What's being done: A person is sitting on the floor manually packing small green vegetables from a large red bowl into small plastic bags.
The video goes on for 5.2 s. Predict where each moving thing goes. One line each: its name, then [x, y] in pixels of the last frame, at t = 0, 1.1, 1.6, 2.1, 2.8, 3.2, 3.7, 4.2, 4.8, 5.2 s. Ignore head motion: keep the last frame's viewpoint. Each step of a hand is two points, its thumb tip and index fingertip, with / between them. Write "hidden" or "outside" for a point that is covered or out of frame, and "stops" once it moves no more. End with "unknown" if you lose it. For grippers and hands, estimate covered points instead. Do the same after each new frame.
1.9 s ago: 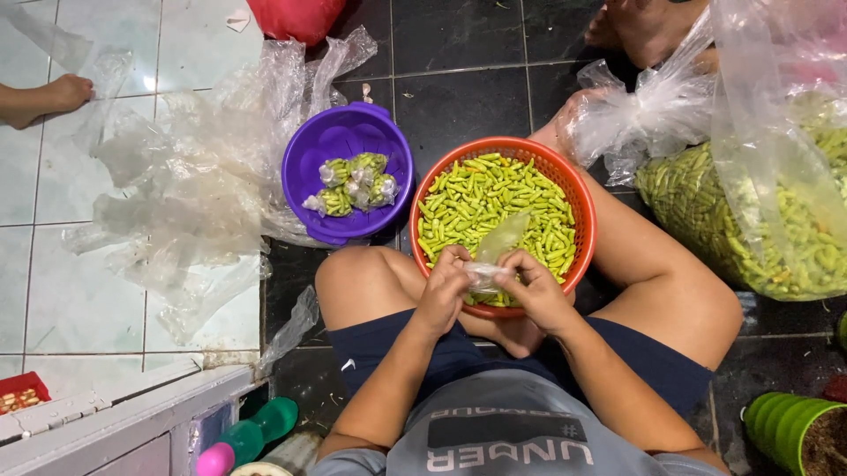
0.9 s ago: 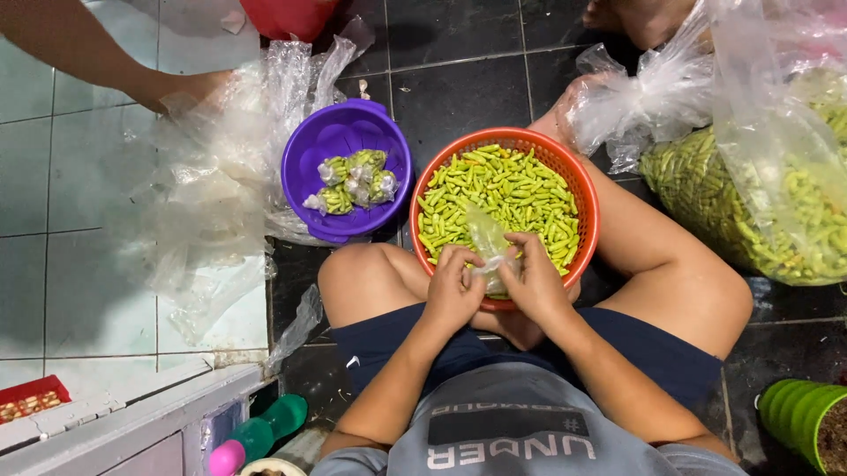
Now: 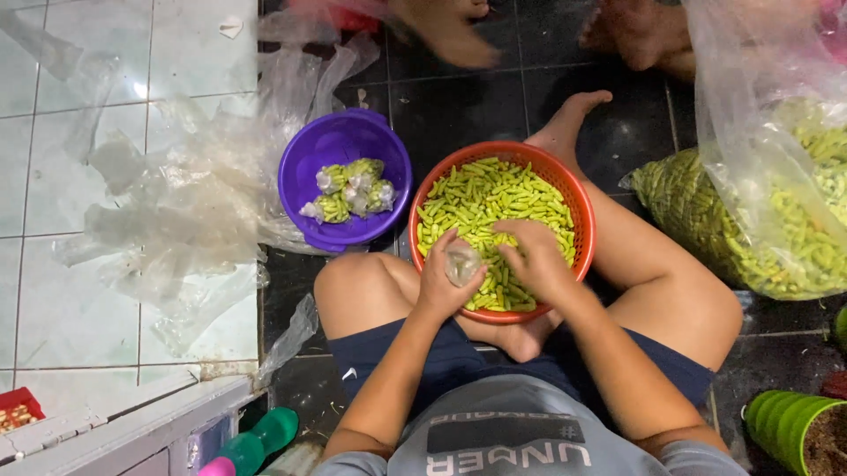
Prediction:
small clear plastic bag: [462, 264] [476, 256] [474, 258] [470, 259] [470, 261] [477, 256] [484, 261] [473, 254] stops
left hand: [487, 274]/[454, 229] [496, 265]/[471, 224] [496, 266]/[465, 221] [492, 268]/[458, 222] [485, 267]/[465, 229] [500, 267]/[463, 221] [495, 274]/[480, 245] [490, 258]/[459, 220] stops
right hand: [502, 247]/[493, 230] [515, 245]/[516, 235] [488, 267]/[477, 239] [485, 251]/[469, 223] [478, 264]/[477, 247] [518, 220]/[536, 197] [493, 241]/[486, 213] [501, 245]/[497, 222] [484, 262]/[475, 247] [474, 263]/[462, 247]

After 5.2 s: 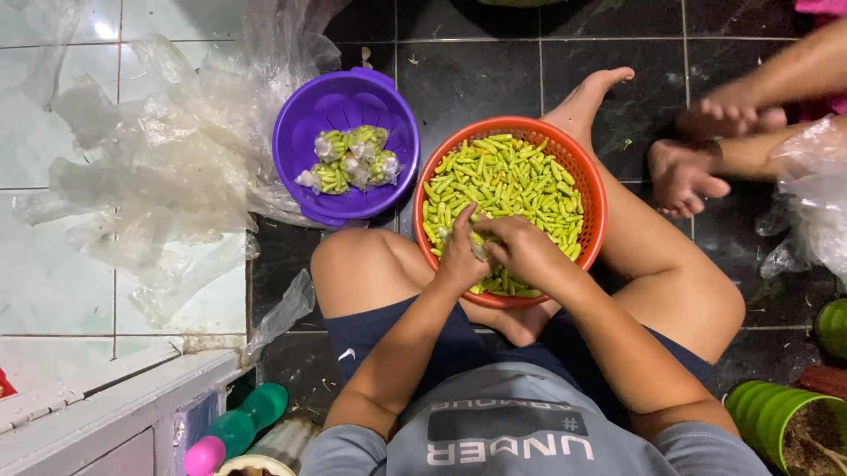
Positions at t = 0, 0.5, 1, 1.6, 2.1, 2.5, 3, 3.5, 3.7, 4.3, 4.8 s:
small clear plastic bag: [479, 238] [481, 238] [485, 242] [497, 240] [490, 240] [496, 229] [490, 225] [487, 227] [490, 226] [487, 225] [484, 233]
left hand: [500, 251]/[471, 203] [501, 251]/[469, 203] [500, 249]/[467, 205] [482, 240]/[475, 230] [477, 238]/[473, 228] [475, 233]/[485, 232] [482, 235]/[474, 219] [482, 234]/[468, 217] [484, 235]/[471, 216] [483, 240]/[483, 219] [483, 244]/[488, 223]
right hand: [488, 247]/[477, 229] [494, 238]/[492, 232] [502, 243]/[504, 218] [510, 238]/[514, 219] [499, 250]/[499, 234] [529, 228]/[530, 206] [521, 240]/[517, 220] [527, 228]/[528, 214] [510, 233]/[507, 220] [494, 238]/[490, 231] [498, 234]/[497, 221]

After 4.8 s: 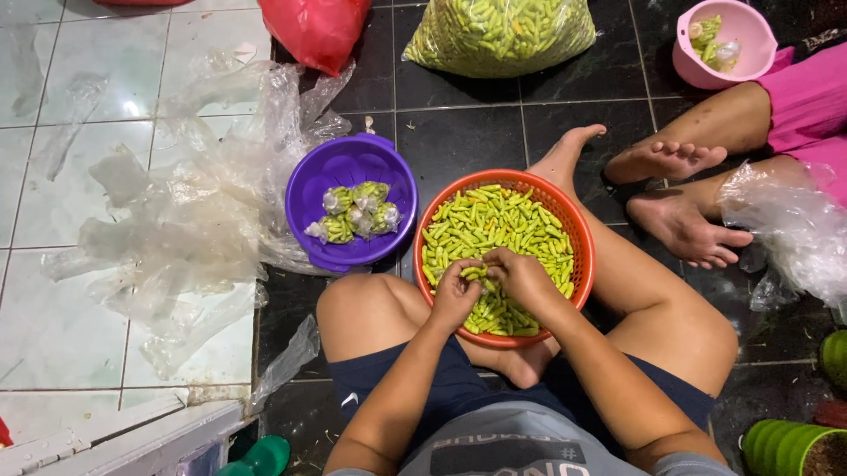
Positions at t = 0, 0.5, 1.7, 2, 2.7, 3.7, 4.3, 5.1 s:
left hand: [476, 285]/[480, 264] [481, 289]/[491, 273] [472, 269]/[473, 266] [470, 259]/[471, 259] [468, 257]/[469, 258] [467, 258]/[470, 256] [471, 262]/[470, 260] [463, 263]/[466, 260]
right hand: [489, 274]/[487, 262] [487, 274]/[500, 254] [519, 261]/[510, 248] [499, 265]/[486, 253] [490, 277]/[477, 278] [482, 275]/[476, 266] [482, 274]/[493, 261] [501, 312]/[499, 266]

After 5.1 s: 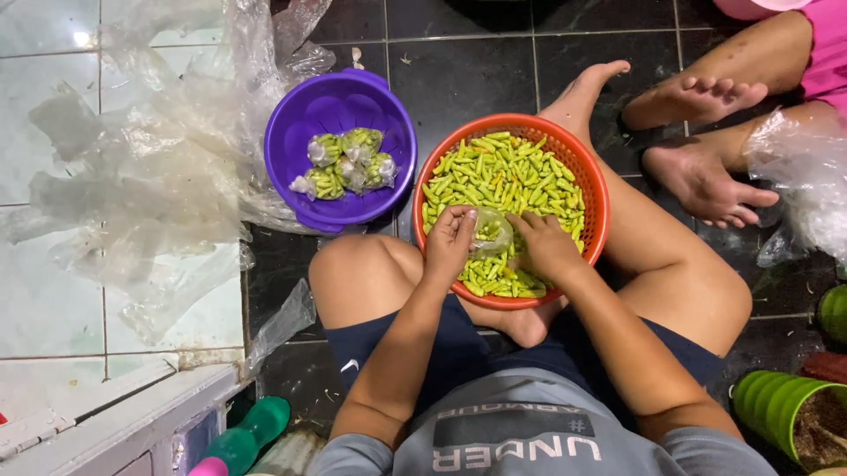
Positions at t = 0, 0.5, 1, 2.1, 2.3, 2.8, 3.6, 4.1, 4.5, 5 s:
small clear plastic bag: [490, 233] [488, 232] [485, 232] [512, 211] [515, 207] [515, 231] [508, 247] [494, 256] stops
left hand: [472, 216]/[476, 212] [470, 215]/[473, 213] [471, 216]/[473, 213] [516, 175]/[520, 169] [498, 162]/[501, 157] [509, 207]/[509, 198] [506, 253]/[496, 248] [482, 261]/[477, 244] [472, 250]/[470, 233] [483, 255]/[482, 232]
right hand: [511, 266]/[510, 217] [530, 230]/[527, 210] [499, 249]/[484, 228] [523, 223]/[526, 207] [549, 200]/[552, 180] [516, 227]/[524, 200] [528, 229]/[525, 234] [508, 252]/[503, 255] [499, 260]/[502, 249] [502, 254]/[507, 227]

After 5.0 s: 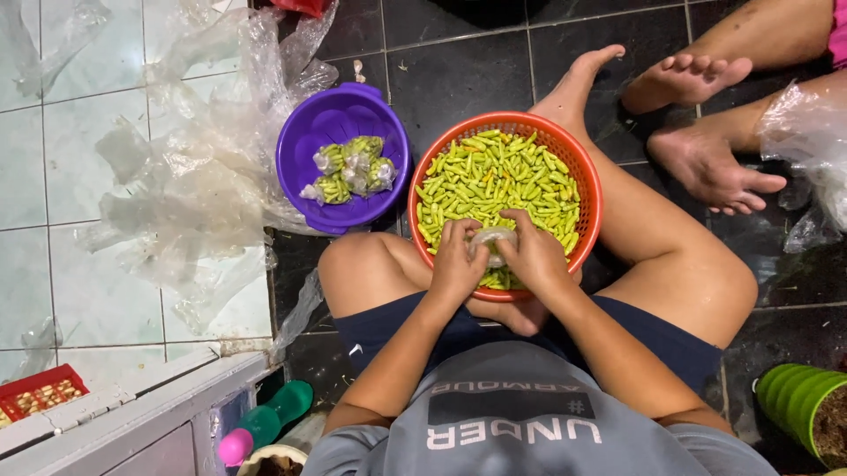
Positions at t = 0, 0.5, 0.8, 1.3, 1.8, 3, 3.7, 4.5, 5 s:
small clear plastic bag: [494, 247] [490, 245] [491, 245] [493, 236] [489, 237] [495, 237] [517, 260] [524, 225] [534, 220]
left hand: [481, 249]/[479, 227] [479, 243]/[476, 231] [481, 240]/[476, 229] [481, 229]/[476, 224] [478, 227]/[475, 223] [511, 279]/[490, 206] [504, 293]/[500, 265] [508, 286]/[498, 265] [485, 228]/[514, 247]
right hand: [501, 247]/[506, 220] [531, 265]/[523, 228] [528, 242]/[524, 234] [533, 238]/[533, 221] [485, 233]/[486, 223] [500, 242]/[494, 229] [550, 221]/[550, 206] [691, 124]/[678, 124] [489, 228]/[504, 210]

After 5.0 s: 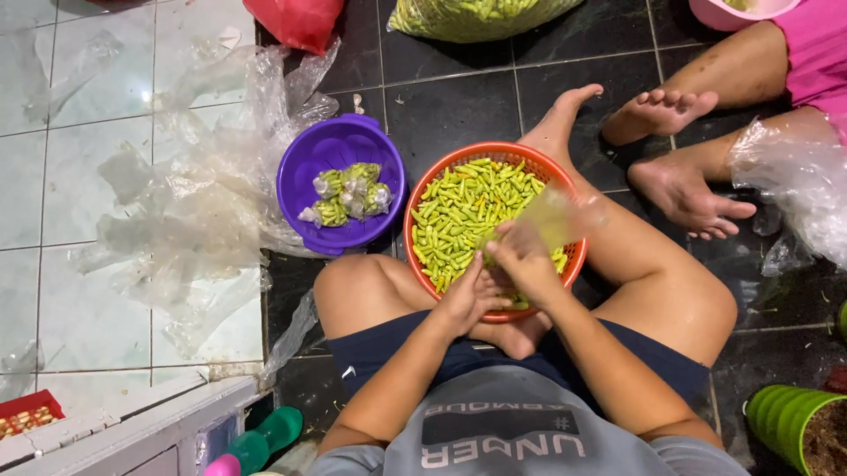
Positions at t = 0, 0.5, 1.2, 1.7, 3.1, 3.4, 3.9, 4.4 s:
small clear plastic bag: [523, 245] [462, 233] [486, 278] [480, 281] [459, 277] [358, 207] [341, 219] [341, 219]
small clear plastic bag: [292, 333] [292, 333] [292, 333] [292, 333] [292, 333] [292, 333] [292, 333] [343, 265]
left hand: [477, 251]/[504, 269] [461, 251]/[485, 246] [473, 276]/[441, 221] [480, 274]/[455, 221] [453, 271]/[451, 265] [366, 217]/[367, 215] [317, 293]/[298, 278] [382, 274]/[386, 271]
right hand: [481, 249]/[494, 233] [521, 265]/[501, 270] [493, 275]/[479, 257] [496, 278]/[516, 228] [482, 291]/[471, 264] [494, 287]/[487, 262] [487, 288]/[483, 266] [455, 295]/[453, 251]

